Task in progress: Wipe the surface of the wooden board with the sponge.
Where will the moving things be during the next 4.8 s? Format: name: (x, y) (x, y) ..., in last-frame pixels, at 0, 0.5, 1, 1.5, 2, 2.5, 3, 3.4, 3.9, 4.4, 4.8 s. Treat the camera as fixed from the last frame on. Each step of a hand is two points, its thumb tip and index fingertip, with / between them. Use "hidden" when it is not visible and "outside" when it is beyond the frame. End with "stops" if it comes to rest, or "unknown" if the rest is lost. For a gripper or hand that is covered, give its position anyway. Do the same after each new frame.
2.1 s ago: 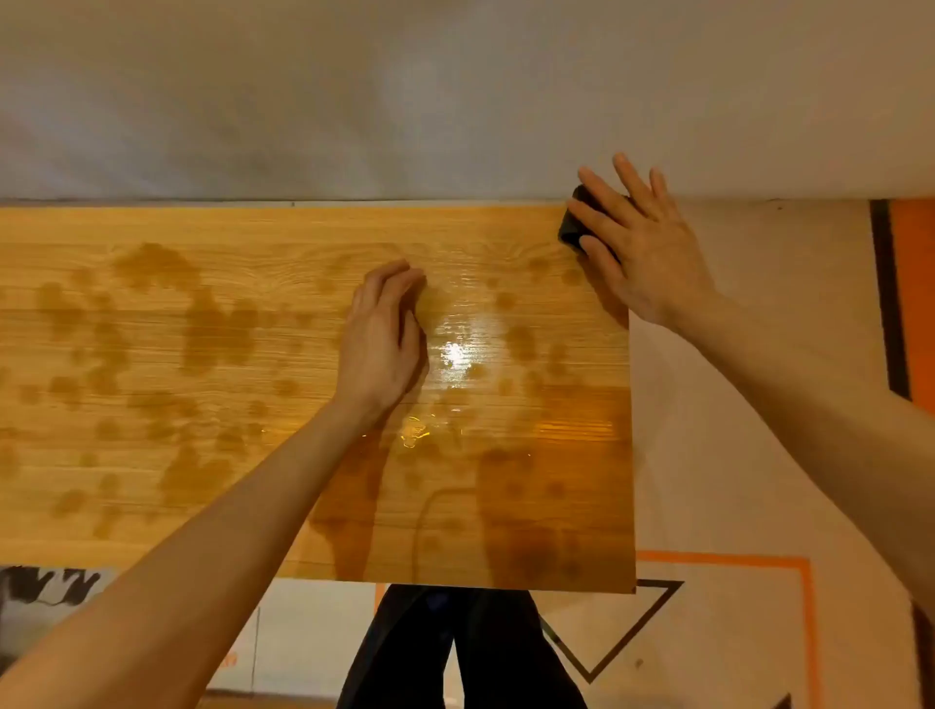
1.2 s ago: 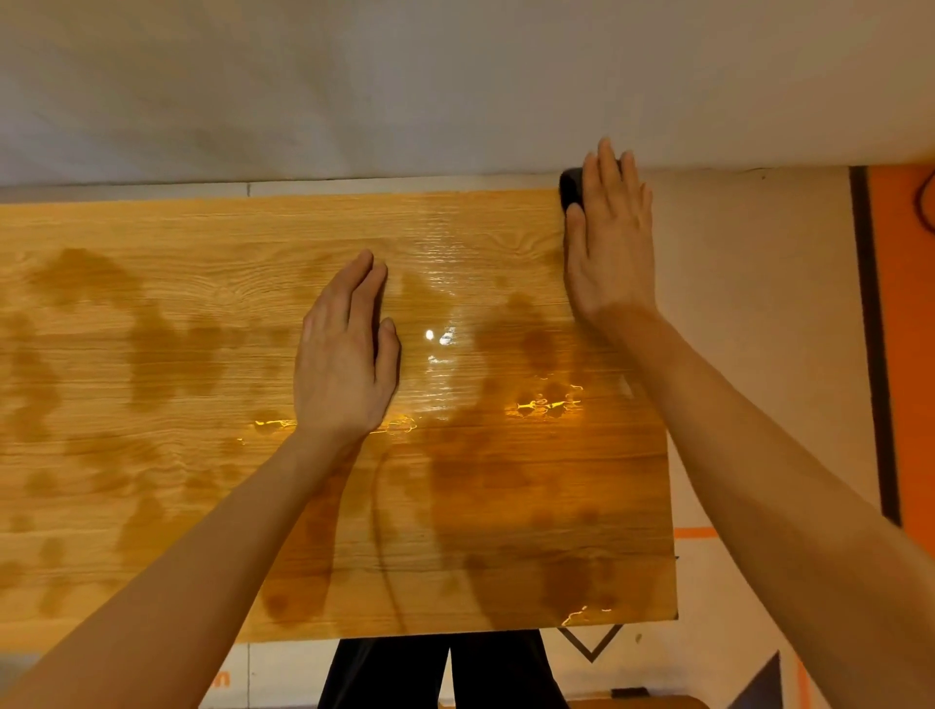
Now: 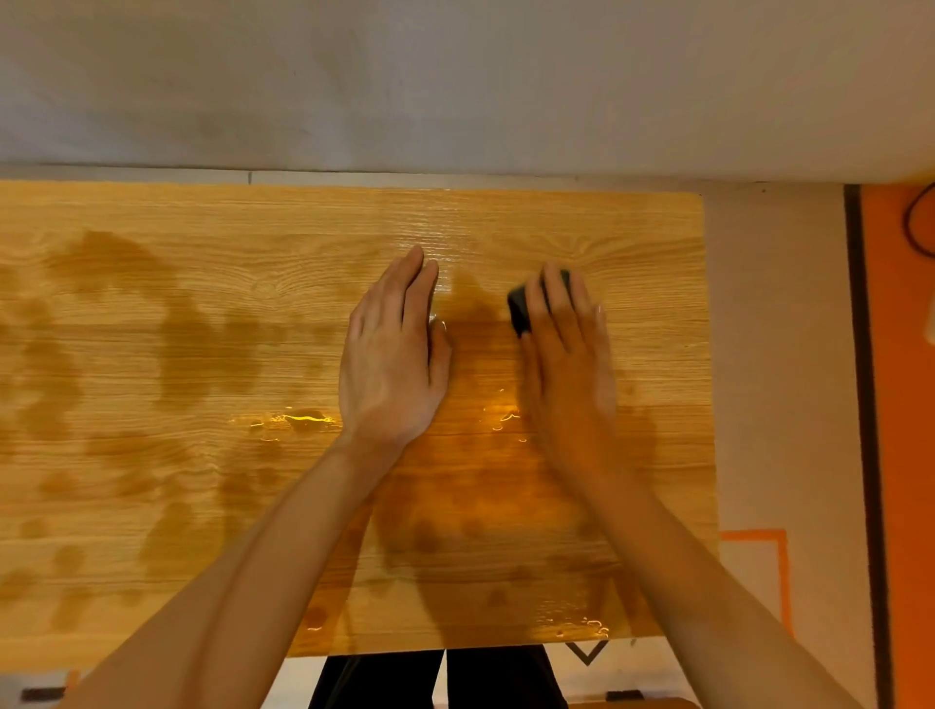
dark sponge: (541, 301) (509, 320) (491, 325) (492, 324) (505, 334) (486, 389) (533, 424) (583, 362) (632, 382) (708, 415) (500, 435)
left hand: (433, 317)/(422, 260) (431, 315)/(421, 259) (428, 312)/(421, 258) (427, 381)/(412, 322) (428, 397)/(413, 333) stops
right hand: (533, 332)/(540, 275) (501, 353)/(505, 297) (480, 356)/(484, 301) (482, 353)/(489, 300) (492, 371)/(489, 320) (473, 424)/(470, 372) (519, 449)/(527, 399) (569, 384)/(581, 334) (618, 404)/(629, 357) (691, 427)/(710, 382) (499, 470)/(499, 416)

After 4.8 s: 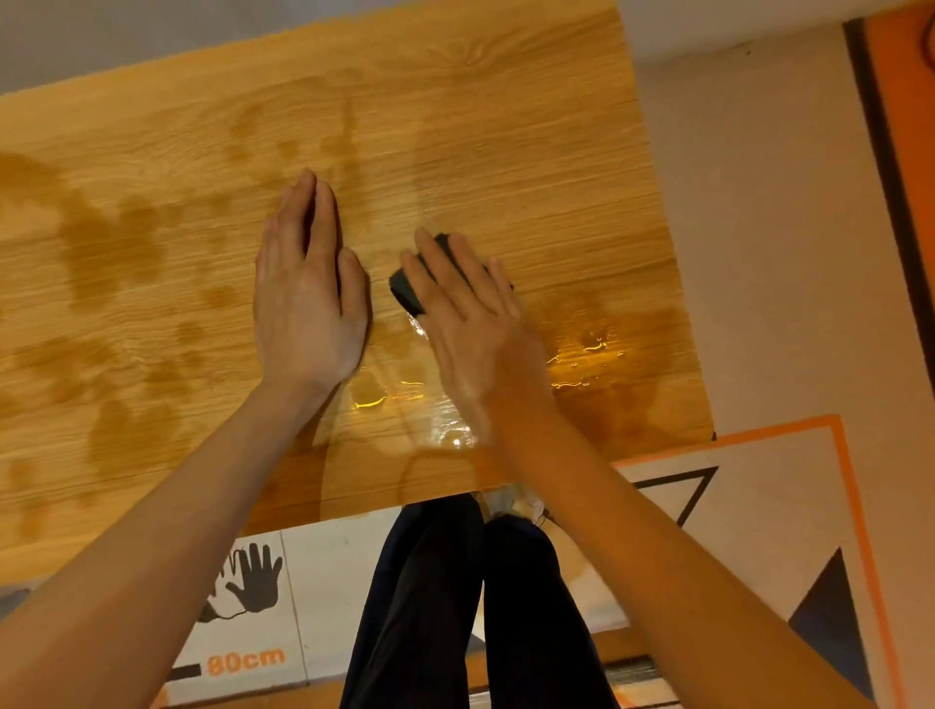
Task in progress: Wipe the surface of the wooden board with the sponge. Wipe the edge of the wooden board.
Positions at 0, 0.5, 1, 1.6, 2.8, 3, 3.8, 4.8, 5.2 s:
dark sponge: (427, 276) (448, 297) (450, 351) (432, 362) (451, 405) (453, 409) (555, 452) (436, 477) (494, 484)
left hand: (336, 239)/(308, 183) (337, 245)/(308, 186) (350, 373)/(316, 311) (349, 365)/(311, 304) (350, 367)/(313, 306) (348, 362)/(310, 301) (346, 366)/(308, 306) (347, 367)/(309, 304) (464, 385)/(475, 315)
right hand: (439, 320)/(416, 250) (465, 336)/(434, 281) (449, 392)/(427, 338) (440, 398)/(411, 351) (441, 440)/(437, 386) (458, 446)/(437, 390) (543, 476)/(549, 423) (412, 506)/(428, 460) (470, 490)/(539, 473)

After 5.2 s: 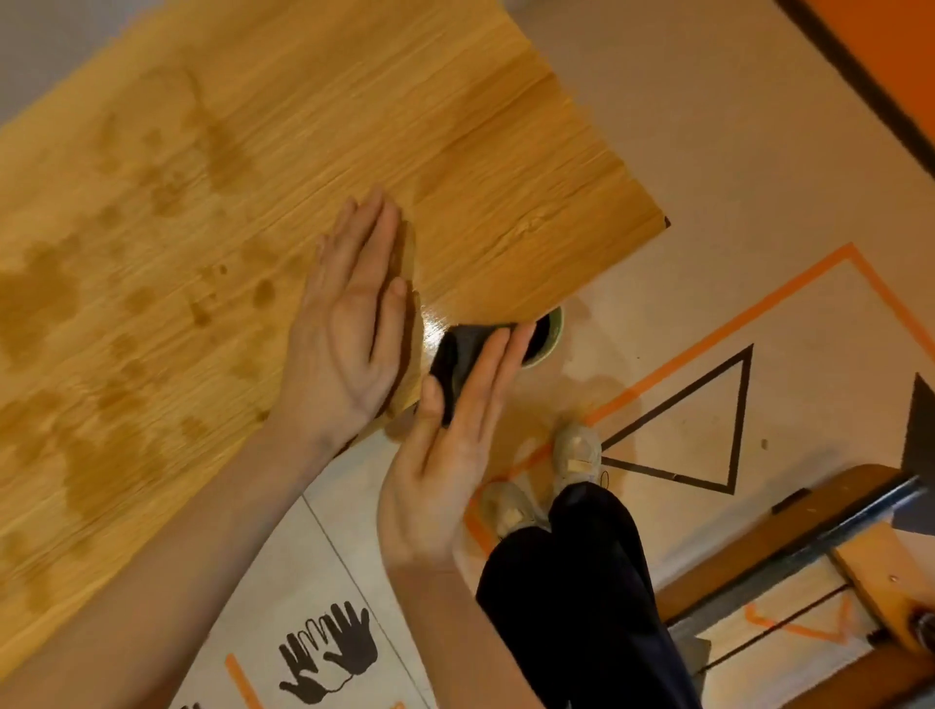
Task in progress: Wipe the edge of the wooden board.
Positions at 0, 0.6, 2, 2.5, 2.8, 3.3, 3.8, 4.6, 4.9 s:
dark sponge: (466, 363) (483, 361) (604, 116) (650, 99) (490, 6) (521, 20) outside outside outside
left hand: (391, 271)/(375, 201) (434, 248)/(425, 183) (424, 26)/outside (425, 34)/outside (422, 28)/outside (424, 36)/outside (427, 33)/outside (144, 109)/(106, 69) (136, 114)/(94, 77)
right hand: (444, 378)/(506, 334) (452, 369)/(534, 339) (602, 104)/(584, 72) (647, 112)/(629, 64) outside (515, 3)/outside outside outside outside

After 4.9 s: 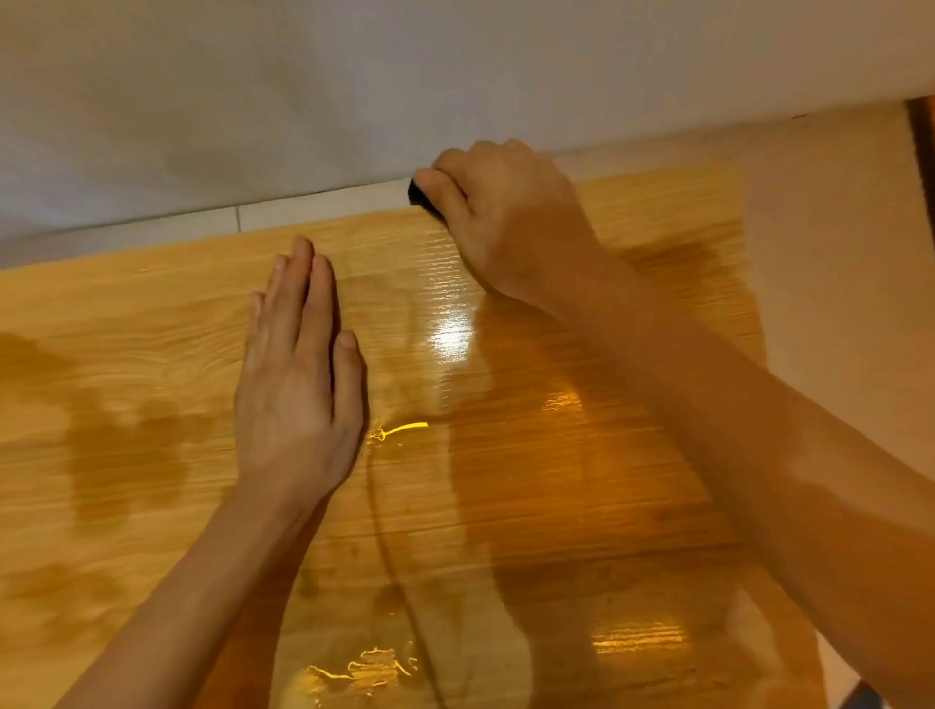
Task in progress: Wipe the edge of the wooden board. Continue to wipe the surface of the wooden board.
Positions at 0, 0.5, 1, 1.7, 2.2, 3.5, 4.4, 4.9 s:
dark sponge: (434, 197) (450, 198) (444, 210) (403, 220) (393, 349) (233, 242) (457, 376) (387, 463)
left hand: (334, 325)/(305, 254) (335, 324)/(301, 251) (215, 413)/(175, 344) (211, 414)/(172, 342) (211, 411)/(171, 342) (148, 511)/(95, 436) (155, 510)/(114, 431) (149, 508)/(111, 431)
right hand: (425, 157)/(434, 183) (435, 142)/(466, 209) (412, 158)/(466, 226) (386, 208)/(382, 171) (386, 381)/(378, 324) (214, 257)/(216, 198) (438, 394)/(453, 336) (379, 492)/(379, 440)

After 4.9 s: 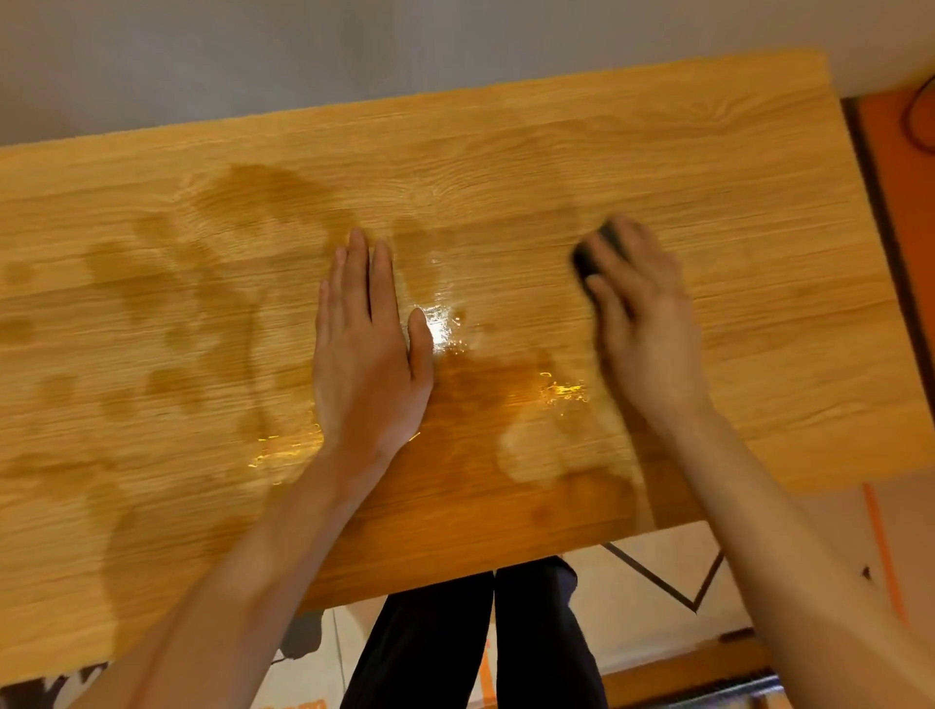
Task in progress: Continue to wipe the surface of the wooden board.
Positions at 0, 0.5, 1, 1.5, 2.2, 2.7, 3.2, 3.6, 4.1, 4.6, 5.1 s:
dark sponge: (603, 257) (586, 290) (525, 422) (599, 418) (719, 275) (620, 379) (619, 383) (628, 438) (568, 448) (485, 431) (499, 511)
left hand: (407, 303)/(368, 242) (407, 308)/(370, 248) (434, 404)/(402, 342) (433, 407)/(404, 347) (438, 412)/(408, 348) (438, 409)/(407, 345) (440, 407)/(408, 345) (438, 407)/(407, 345) (423, 423)/(396, 358) (344, 496)/(321, 431) (344, 490)/(320, 427)
right hand: (597, 282)/(591, 244) (577, 320)/(569, 281) (514, 469)/(492, 423) (590, 451)/(574, 406) (715, 295)/(706, 253) (604, 417)/(605, 367) (605, 412)/(603, 363) (631, 475)/(613, 445) (567, 473)/(553, 433) (469, 460)/(453, 419) (488, 532)/(471, 484)

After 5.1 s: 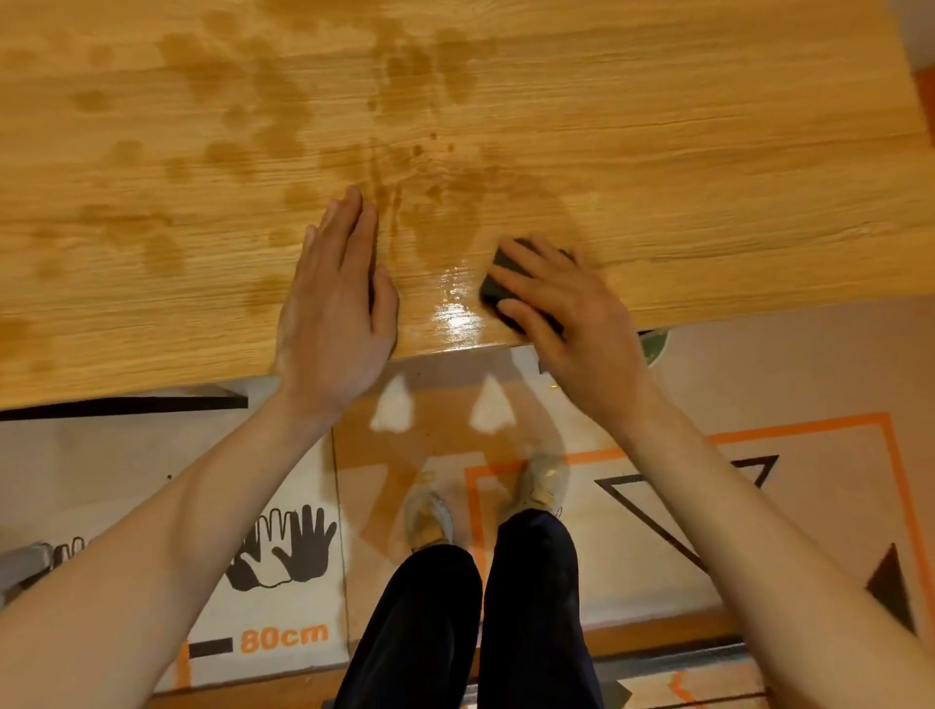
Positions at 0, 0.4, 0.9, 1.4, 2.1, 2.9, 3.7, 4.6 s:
dark sponge: (522, 284) (489, 291) (668, 311) (539, 323) (490, 323) (281, 351) (418, 312) (380, 300)
left hand: (376, 255)/(358, 199) (374, 256)/(355, 196) (375, 259)/(357, 199) (378, 261)/(360, 200) (386, 262)/(359, 200) (174, 272)/(166, 214) (173, 276)/(172, 215) (178, 279)/(171, 217)
right hand: (510, 298)/(496, 262) (478, 303)/(472, 279) (686, 327)/(661, 270) (549, 344)/(535, 309) (496, 353)/(484, 303) (295, 375)/(261, 338) (382, 318)/(412, 274) (350, 314)/(349, 273)

